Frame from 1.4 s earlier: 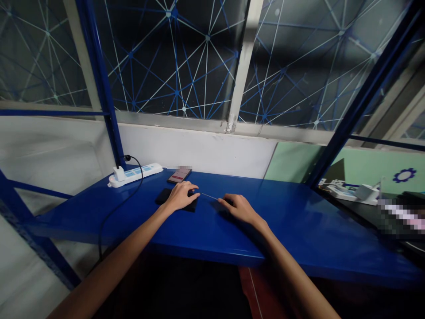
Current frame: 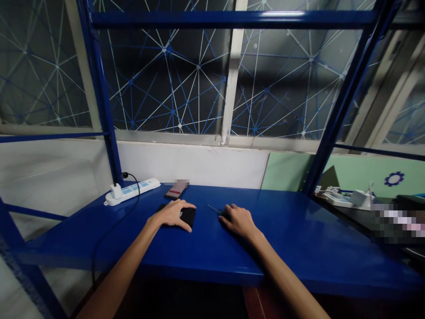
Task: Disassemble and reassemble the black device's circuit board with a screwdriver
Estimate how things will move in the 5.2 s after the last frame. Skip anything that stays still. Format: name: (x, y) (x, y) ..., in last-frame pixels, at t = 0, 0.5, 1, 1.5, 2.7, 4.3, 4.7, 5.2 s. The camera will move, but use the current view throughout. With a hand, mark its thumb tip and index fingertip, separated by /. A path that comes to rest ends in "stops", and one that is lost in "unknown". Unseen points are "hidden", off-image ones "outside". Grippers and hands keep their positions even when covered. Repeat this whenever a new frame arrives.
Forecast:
green and black screwdriver: (221, 213) (218, 211) (235, 221) (235, 221) (235, 221) (235, 221) (235, 221) (222, 217)
black device cover: (178, 215) (173, 198) (189, 192) (192, 194) (199, 195) hidden (214, 199) (212, 202)
green circuit board in metal tray: hidden hidden hidden hidden (191, 196) (197, 226) stops
left hand: (190, 231)/(195, 208) (179, 179)/(181, 176) (184, 172)/(193, 179) (196, 181)/(194, 183) (197, 187)/(193, 187) (203, 223)/(208, 218) (204, 221)/(209, 215) (205, 219)/(207, 216)
right hand: (221, 216)/(227, 214) (217, 209)/(225, 207) (194, 189)/(200, 199) (200, 188)/(204, 200) (202, 190)/(206, 201) unknown

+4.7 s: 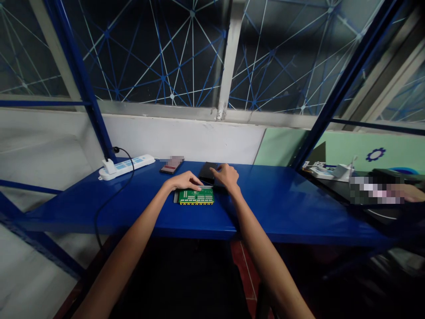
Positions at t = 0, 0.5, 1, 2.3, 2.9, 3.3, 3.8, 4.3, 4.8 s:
green and black screwdriver: (214, 187) (216, 188) (215, 158) (211, 167) stops
left hand: (199, 192)/(204, 187) (200, 191)/(202, 188) (198, 166)/(194, 155) (208, 186)/(212, 185) (208, 186)/(211, 185) (209, 184)/(211, 183) stops
right hand: (211, 169)/(218, 172) (221, 190)/(225, 188) (216, 159)/(220, 159) (208, 160)/(214, 167) (208, 161)/(214, 167) (209, 161)/(212, 166) (206, 163)/(214, 169) (205, 167)/(209, 167) (202, 166)/(214, 170)

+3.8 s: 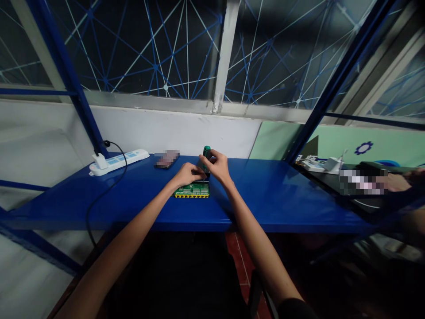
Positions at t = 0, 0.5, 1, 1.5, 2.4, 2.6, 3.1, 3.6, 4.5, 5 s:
right hand: (201, 156)/(209, 162) (200, 160)/(204, 160) (198, 160)/(210, 164) (198, 159)/(202, 161) (198, 159)/(203, 163) (198, 159)/(200, 160) (199, 158)/(201, 161) (197, 158)/(204, 163) (197, 158)/(201, 162) (197, 158)/(200, 158)

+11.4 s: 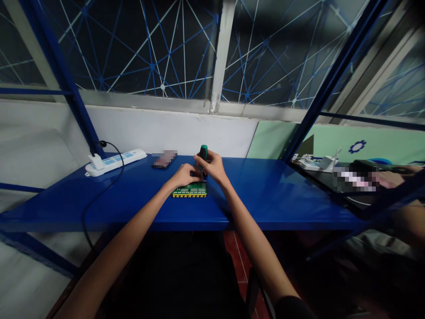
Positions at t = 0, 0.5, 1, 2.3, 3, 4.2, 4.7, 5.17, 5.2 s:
green and black screwdriver: (203, 159) (203, 159) (204, 159) (208, 157) (212, 153) (196, 164) stops
left hand: (202, 180)/(202, 179) (202, 180)/(202, 180) (203, 179)/(203, 179) (203, 181)/(203, 179) (184, 168)/(186, 167) (190, 186)/(193, 185) stops
right hand: (195, 156)/(197, 158) (196, 156)/(197, 158) (196, 155)/(198, 158) (201, 151)/(203, 155) (206, 147)/(208, 153) (187, 160)/(194, 166) stops

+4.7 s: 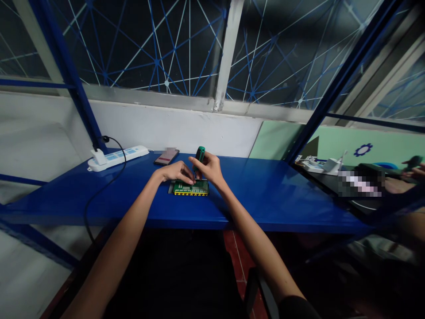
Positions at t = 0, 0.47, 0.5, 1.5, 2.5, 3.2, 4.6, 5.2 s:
right hand: (191, 158)/(197, 164) (190, 159)/(197, 164) (190, 159)/(197, 164) (188, 167)/(190, 166) (189, 166)/(188, 162) stops

